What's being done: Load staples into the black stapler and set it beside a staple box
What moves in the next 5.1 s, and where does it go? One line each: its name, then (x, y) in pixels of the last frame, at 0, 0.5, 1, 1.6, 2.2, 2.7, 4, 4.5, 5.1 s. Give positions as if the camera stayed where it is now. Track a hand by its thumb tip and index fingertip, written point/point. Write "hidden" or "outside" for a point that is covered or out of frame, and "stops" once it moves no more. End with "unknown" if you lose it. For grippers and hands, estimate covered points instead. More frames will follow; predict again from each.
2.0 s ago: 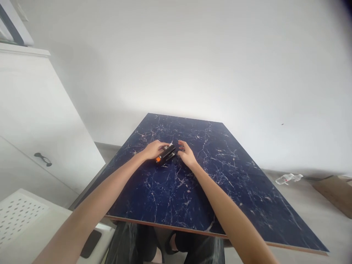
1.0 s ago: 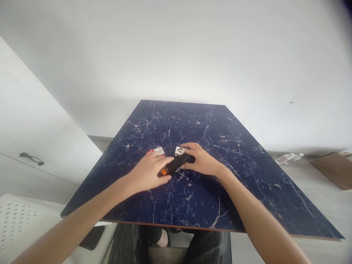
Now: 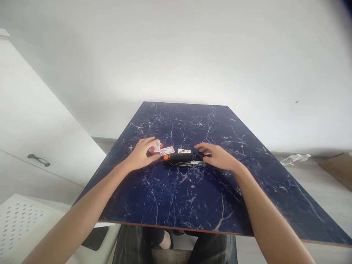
red and white staple box: (156, 146) (157, 147) (158, 148) (180, 146) (184, 158) (187, 149) (178, 149) (175, 148) (176, 147)
red and white staple box: (153, 151) (157, 159) (157, 164) (157, 164) (157, 164) (157, 164) (157, 164) (157, 164) hidden
small white box with black print: (184, 152) (181, 150) (188, 146) hidden hidden hidden hidden hidden hidden
left hand: (159, 153)/(159, 140) (153, 149)/(159, 142) (160, 150)/(159, 145) (177, 147)/(175, 142) (179, 154)/(178, 145) (179, 156)/(182, 146) (173, 148)/(173, 146) (171, 145)/(170, 144) (171, 146)/(170, 144)
right hand: (204, 157)/(196, 148) (191, 152)/(186, 146) (193, 146)/(192, 145) (194, 147)/(193, 140) (183, 157)/(182, 145) (192, 147)/(196, 140) (193, 147)/(191, 144) (194, 149)/(189, 146) (196, 146)/(193, 145)

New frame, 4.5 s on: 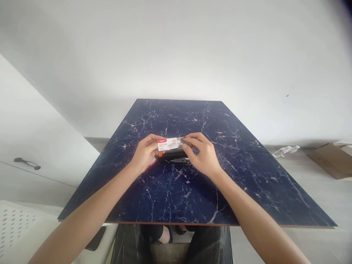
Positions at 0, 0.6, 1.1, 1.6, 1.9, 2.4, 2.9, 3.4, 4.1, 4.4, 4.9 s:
red and white staple box: (168, 144) (168, 144) (167, 143) (169, 145) (168, 144) (166, 139) (169, 142) (172, 145) (173, 146) (175, 150) (175, 148)
silver strip of staples: hidden hidden hidden hidden (183, 142) (196, 136) hidden hidden hidden hidden hidden
left hand: (163, 142)/(163, 141) (164, 143)/(163, 141) (163, 142)/(162, 140) (163, 143)/(163, 141) (162, 143)/(163, 140) (160, 140)/(160, 137) (163, 141)/(164, 138) (166, 143)/(167, 140) (166, 146)/(168, 140) (167, 152)/(170, 144) (167, 150)/(169, 142)
right hand: (187, 145)/(182, 142) (189, 142)/(186, 142) (191, 141)/(190, 142) (190, 142)/(190, 143) (190, 145)/(189, 146) (198, 136)/(201, 135) (191, 139)/(191, 140) (186, 145)/(186, 143) (190, 146)/(184, 148) (189, 153)/(181, 150) (190, 146)/(191, 151)

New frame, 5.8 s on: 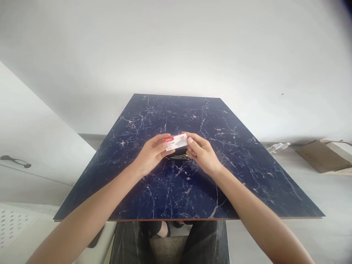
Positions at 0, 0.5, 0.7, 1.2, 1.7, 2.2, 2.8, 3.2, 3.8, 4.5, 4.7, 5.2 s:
black stapler with orange button: (178, 153) (178, 153) (178, 153) (171, 156) (164, 156) (171, 154) (173, 156) (170, 160) (181, 172) (188, 188) stops
red and white staple box: (175, 142) (184, 173) (180, 171) (180, 171) (180, 171) (180, 171) (180, 171) (178, 173) (185, 178) (184, 181) (188, 179) (179, 164)
red and white staple box: hidden (143, 159) (143, 159) (143, 159) (143, 159) (143, 159) (143, 159) (143, 159) (143, 159) (166, 171) (170, 167) (178, 172)
silver strip of staples: hidden (199, 136) (199, 137) (200, 140) (201, 143) (189, 152) hidden hidden hidden hidden hidden hidden
left hand: (169, 144)/(171, 136) (182, 169)/(182, 167) (179, 165)/(176, 165) (162, 157)/(164, 146) (161, 155)/(164, 145) (162, 154)/(166, 145) (163, 154)/(166, 144) (161, 157)/(167, 145) (180, 168)/(181, 160) (166, 185)/(177, 165) (170, 180)/(177, 163) (164, 152)/(168, 142)
right hand: (188, 139)/(181, 137) (200, 135)/(199, 137) (202, 142)/(198, 139) (200, 142)/(198, 142) (200, 144)/(198, 140) (190, 153)/(186, 150) (187, 157)/(184, 152) (182, 169)/(188, 163) (179, 181)/(186, 176) (180, 185)/(183, 178) (183, 186)/(185, 178) (181, 175)/(182, 165)

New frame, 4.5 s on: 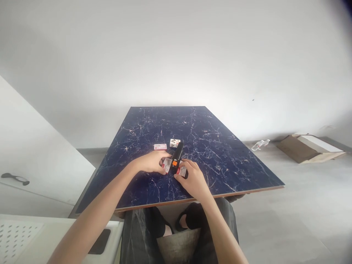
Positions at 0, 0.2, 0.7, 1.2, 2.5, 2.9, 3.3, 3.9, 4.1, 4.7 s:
black stapler with orange button: (177, 156) (177, 156) (177, 156) (177, 156) (196, 152) (194, 153) (192, 152) (190, 154) (189, 153) (210, 143)
red and white staple box: (182, 172) (185, 170) (177, 157) (178, 163) (178, 163) (178, 163) (179, 165) (176, 164) (176, 162) (200, 153)
red and white staple box: (160, 147) (160, 147) (161, 147) (163, 153) (179, 155) (178, 159) (179, 157) (177, 156) (177, 155) (200, 146)
red and white staple box: (167, 164) (169, 162) (176, 167) (176, 167) (176, 167) (176, 167) (177, 167) (175, 166) (175, 164) (199, 155)
small white box with black print: (175, 143) (175, 143) (175, 143) (175, 143) (177, 142) (176, 147) (177, 147) (175, 147) (175, 145) (197, 138)
left hand: (168, 174)/(175, 159) (171, 171)/(175, 158) (164, 150)/(166, 142) (164, 161)/(165, 150) (176, 143)/(179, 139) (177, 154)/(175, 146) (175, 166)/(173, 154) (178, 166)/(170, 148) (179, 170)/(169, 144) (203, 156)/(195, 135)
right hand: (179, 174)/(181, 168) (181, 175)/(182, 169) (179, 165)/(178, 157) (191, 157)/(188, 152) (187, 168)/(186, 157) (186, 167)/(187, 157) (187, 168)/(186, 158) (188, 169)/(186, 158) (188, 169)/(187, 152) (208, 156)/(209, 138)

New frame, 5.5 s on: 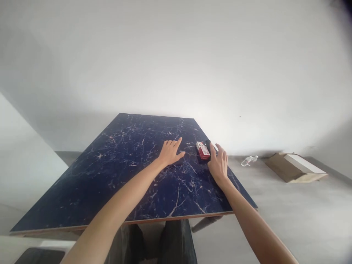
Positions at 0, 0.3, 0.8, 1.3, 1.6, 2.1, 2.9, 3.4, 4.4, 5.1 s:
black stapler with orange button: (210, 147) (210, 151) (210, 151) (210, 151) (210, 151) (210, 151) (210, 151) (209, 147) (116, 149) (119, 144)
red and white staple box: (204, 150) (204, 150) (204, 150) (204, 150) (204, 150) (204, 150) (204, 150) (204, 150) (118, 146) (115, 147)
small white box with black print: (200, 145) (200, 145) (200, 145) (200, 145) (200, 145) (200, 145) (200, 145) (200, 145) (123, 140) (123, 140)
left hand: (185, 152)/(181, 138) (152, 144)/(151, 148) (154, 148)/(153, 153) (152, 149)/(154, 149) (152, 149)/(154, 149) (152, 149)/(154, 149) (152, 148)/(154, 149) (135, 152)/(138, 152) (115, 145)/(117, 144) (116, 153)/(118, 143)
right hand: (212, 160)/(209, 144) (166, 146)/(166, 144) (158, 149)/(158, 152) (155, 150)/(156, 154) (156, 150)/(156, 154) (156, 150)/(156, 154) (156, 149)/(156, 152) (208, 145)/(211, 145) (127, 141)/(133, 142) (135, 139)/(133, 138)

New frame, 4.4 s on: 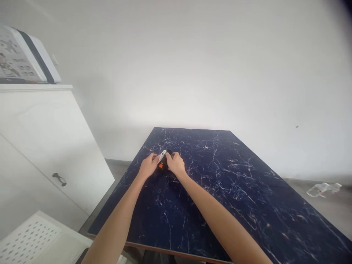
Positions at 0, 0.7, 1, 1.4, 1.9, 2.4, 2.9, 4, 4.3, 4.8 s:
black stapler with orange button: (164, 162) (168, 158) (172, 156) (172, 156) (172, 156) (176, 158) stops
red and white staple box: (160, 158) (159, 159) (160, 157) (159, 157) (159, 161) (156, 151) (163, 153) (169, 159) (171, 159) (175, 160)
left hand: (159, 157)/(159, 156) (161, 166)/(161, 156) (160, 161)/(161, 160) (156, 157)/(155, 154) (156, 158)/(156, 161) (155, 154)/(156, 154) (158, 152)/(160, 149) (167, 159)/(168, 156) (167, 159)/(169, 156) (174, 161)/(174, 156)
right hand: (169, 153)/(172, 155) (174, 152)/(172, 150) (182, 153)/(177, 152) (182, 155)/(176, 153) (179, 153)/(177, 150) (185, 148)/(184, 147) (183, 154)/(182, 154) (179, 156)/(179, 155) (180, 156)/(179, 156) (181, 156)/(177, 153)

